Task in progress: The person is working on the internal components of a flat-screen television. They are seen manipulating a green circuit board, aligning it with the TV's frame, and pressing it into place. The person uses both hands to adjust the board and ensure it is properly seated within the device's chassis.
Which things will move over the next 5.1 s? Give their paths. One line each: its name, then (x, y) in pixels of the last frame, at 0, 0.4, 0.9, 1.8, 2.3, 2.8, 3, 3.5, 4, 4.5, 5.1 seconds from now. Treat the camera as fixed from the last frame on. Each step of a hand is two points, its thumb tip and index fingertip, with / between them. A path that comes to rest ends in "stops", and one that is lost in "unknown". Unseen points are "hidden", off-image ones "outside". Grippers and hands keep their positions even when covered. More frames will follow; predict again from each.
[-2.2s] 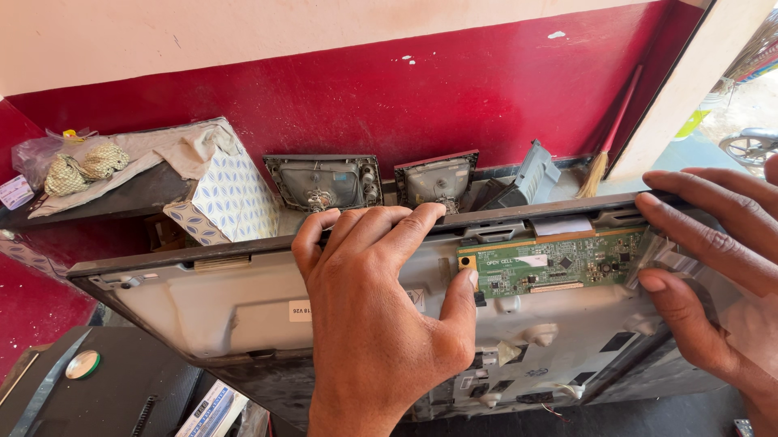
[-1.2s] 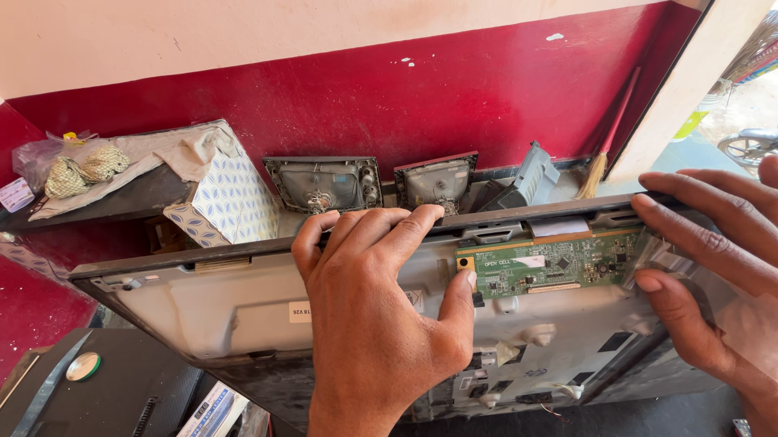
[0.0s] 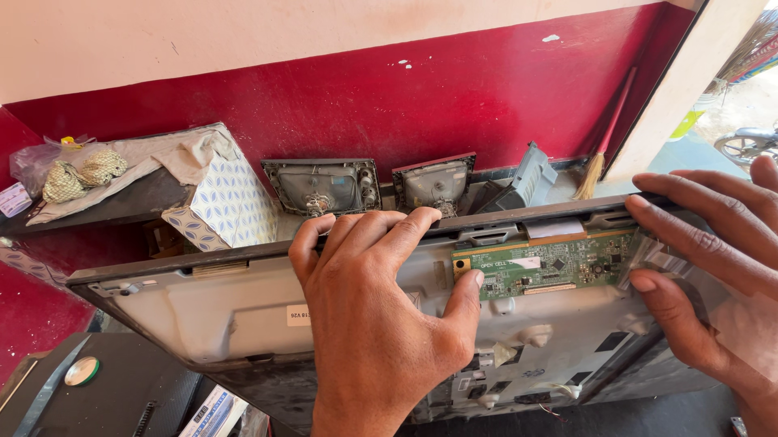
flat-screen television: (520, 336) (520, 336) (522, 339) (512, 339) (483, 331) (493, 323) (491, 322) (483, 339) (480, 342) (482, 341) (470, 343)
green circuit board: (545, 266) (544, 265) (548, 267) (552, 264) (525, 265) (539, 259) (533, 264) (548, 264) stops
left hand: (470, 282)/(427, 216) (470, 282)/(430, 216) (458, 282)/(431, 216) (462, 275)/(407, 192) (445, 271)/(434, 248) (448, 268)/(438, 248) (442, 269)/(439, 251) (434, 245)/(424, 238) (458, 240)/(434, 220) (458, 241)/(433, 223) (455, 242)/(440, 217)
right hand: (630, 274)/(640, 206) (629, 274)/(640, 206) (630, 277)/(642, 210) (611, 313)/(610, 243) (520, 322)/(507, 280) (550, 312)/(538, 283) (539, 304)/(538, 267) (491, 310)/(478, 258) (488, 308)/(481, 247) (497, 300)/(486, 263) (488, 321)/(472, 320)

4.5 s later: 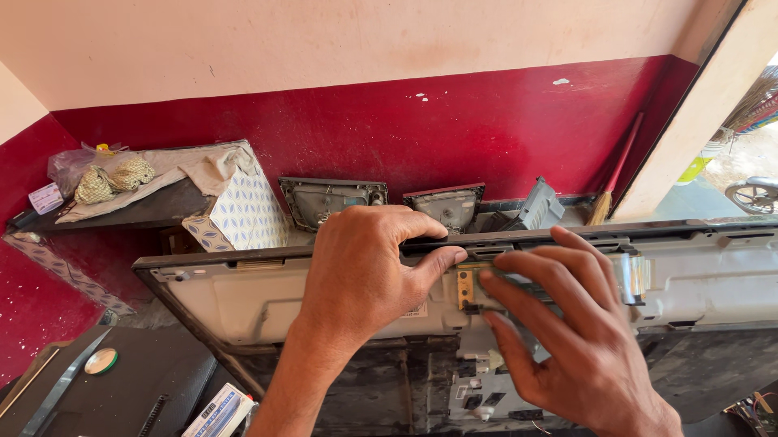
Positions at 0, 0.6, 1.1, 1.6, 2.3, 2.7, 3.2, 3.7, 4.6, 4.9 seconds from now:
left hand: (463, 256)/(442, 239) (460, 256)/(449, 234) (447, 308)/(455, 272) (451, 310)/(461, 286) (451, 309)/(465, 283) (452, 309)/(468, 283) (456, 313)/(466, 282) stops
right hand: (496, 311)/(487, 276) (488, 331)/(473, 328) (489, 334)/(473, 324) (487, 333)/(470, 325) (483, 333)/(471, 321) (480, 333)/(472, 319) (489, 336)/(474, 317) (515, 313)/(510, 286) (475, 343)/(477, 312) (482, 327)/(478, 324)

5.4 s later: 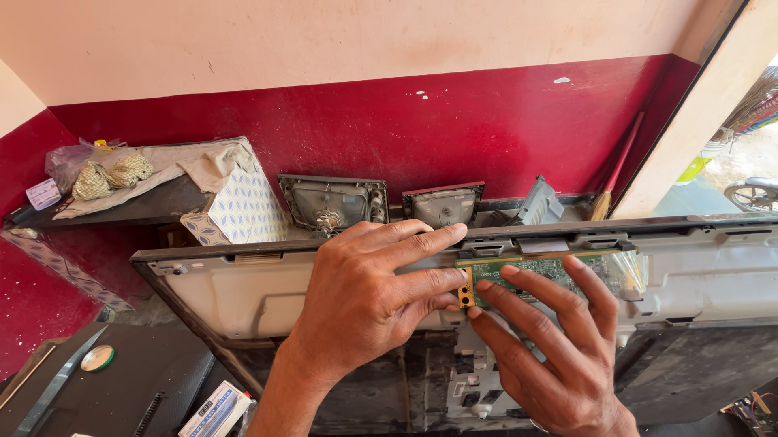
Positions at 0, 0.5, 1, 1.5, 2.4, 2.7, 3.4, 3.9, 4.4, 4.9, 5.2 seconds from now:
left hand: (456, 310)/(464, 277) (455, 308)/(463, 276) (446, 295)/(462, 264) (471, 253)/(451, 235) (473, 246)/(454, 240) (471, 244)/(454, 242) (463, 266)/(453, 237) (468, 294)/(458, 236) (466, 300)/(462, 234) (467, 311)/(474, 233) (459, 310)/(473, 235)
right hand: (492, 319)/(472, 316) (494, 315)/(481, 317) (490, 313)/(480, 316) (493, 319)/(482, 324) (487, 317)/(479, 322) (484, 316)/(475, 321) (496, 307)/(478, 301) (483, 319)/(481, 315) stops

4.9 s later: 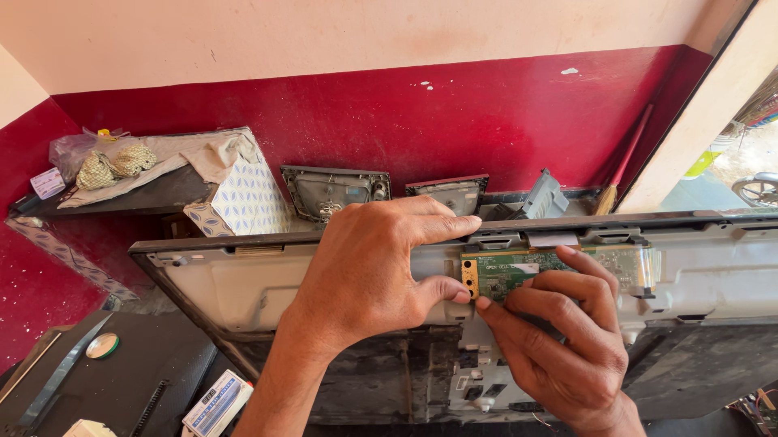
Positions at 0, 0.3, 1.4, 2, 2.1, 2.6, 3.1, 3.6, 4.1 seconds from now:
flat-screen television: (480, 336) (480, 336) (474, 334) (477, 332) (485, 327) (508, 328) (499, 340) (497, 346) (501, 341)
green circuit board: (548, 274) (548, 272) (542, 269) (545, 272) (540, 271) (533, 272) (536, 277) stops
left hand: (468, 302)/(475, 223) (459, 301)/(474, 225) (454, 299)/(474, 222) (458, 281)/(471, 222) (452, 280)/(466, 221) (453, 247)/(460, 214) (460, 282)/(465, 215) (457, 285)/(456, 227) (469, 291)/(451, 222)
right hand: (483, 312)/(483, 304) (478, 310)/(480, 303) (478, 312)/(478, 309) (474, 343)/(502, 311) (489, 372)/(543, 327) (515, 348)/(560, 289) (484, 354)/(505, 283) (470, 359)/(494, 286) (538, 346)/(588, 280)

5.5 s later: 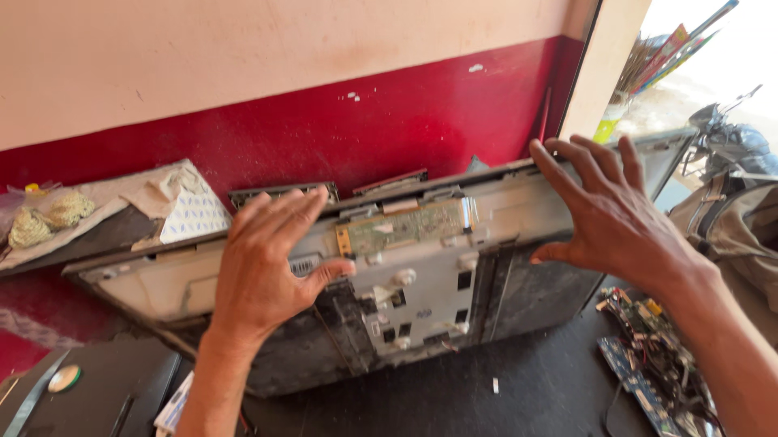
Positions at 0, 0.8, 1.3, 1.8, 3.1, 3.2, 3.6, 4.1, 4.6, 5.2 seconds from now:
flat-screen television: (413, 279) (409, 333) outside outside (454, 429) (462, 403) (449, 407) (429, 398) (433, 392) (463, 412)
left hand: (358, 277)/(323, 188) (354, 376)/(321, 295) outside outside outside outside outside outside outside outside
right hand: (529, 265)/(536, 141) (574, 322)/(593, 236) outside outside outside outside outside/(619, 423) outside/(588, 420) outside outside/(627, 416)

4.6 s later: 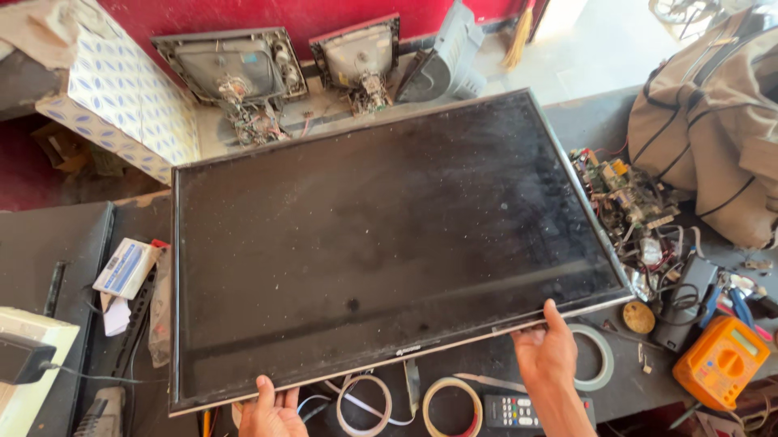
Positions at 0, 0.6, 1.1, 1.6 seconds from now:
flat-screen television: (383, 243) (402, 243) stops
left hand: (264, 378)/(237, 365) (332, 369)/(271, 350) (435, 333)/(402, 287) (435, 291)/(420, 239)
right hand: (550, 302)/(539, 294) (519, 302)/(566, 261) (474, 323)/(485, 271) (434, 267)/(434, 217)

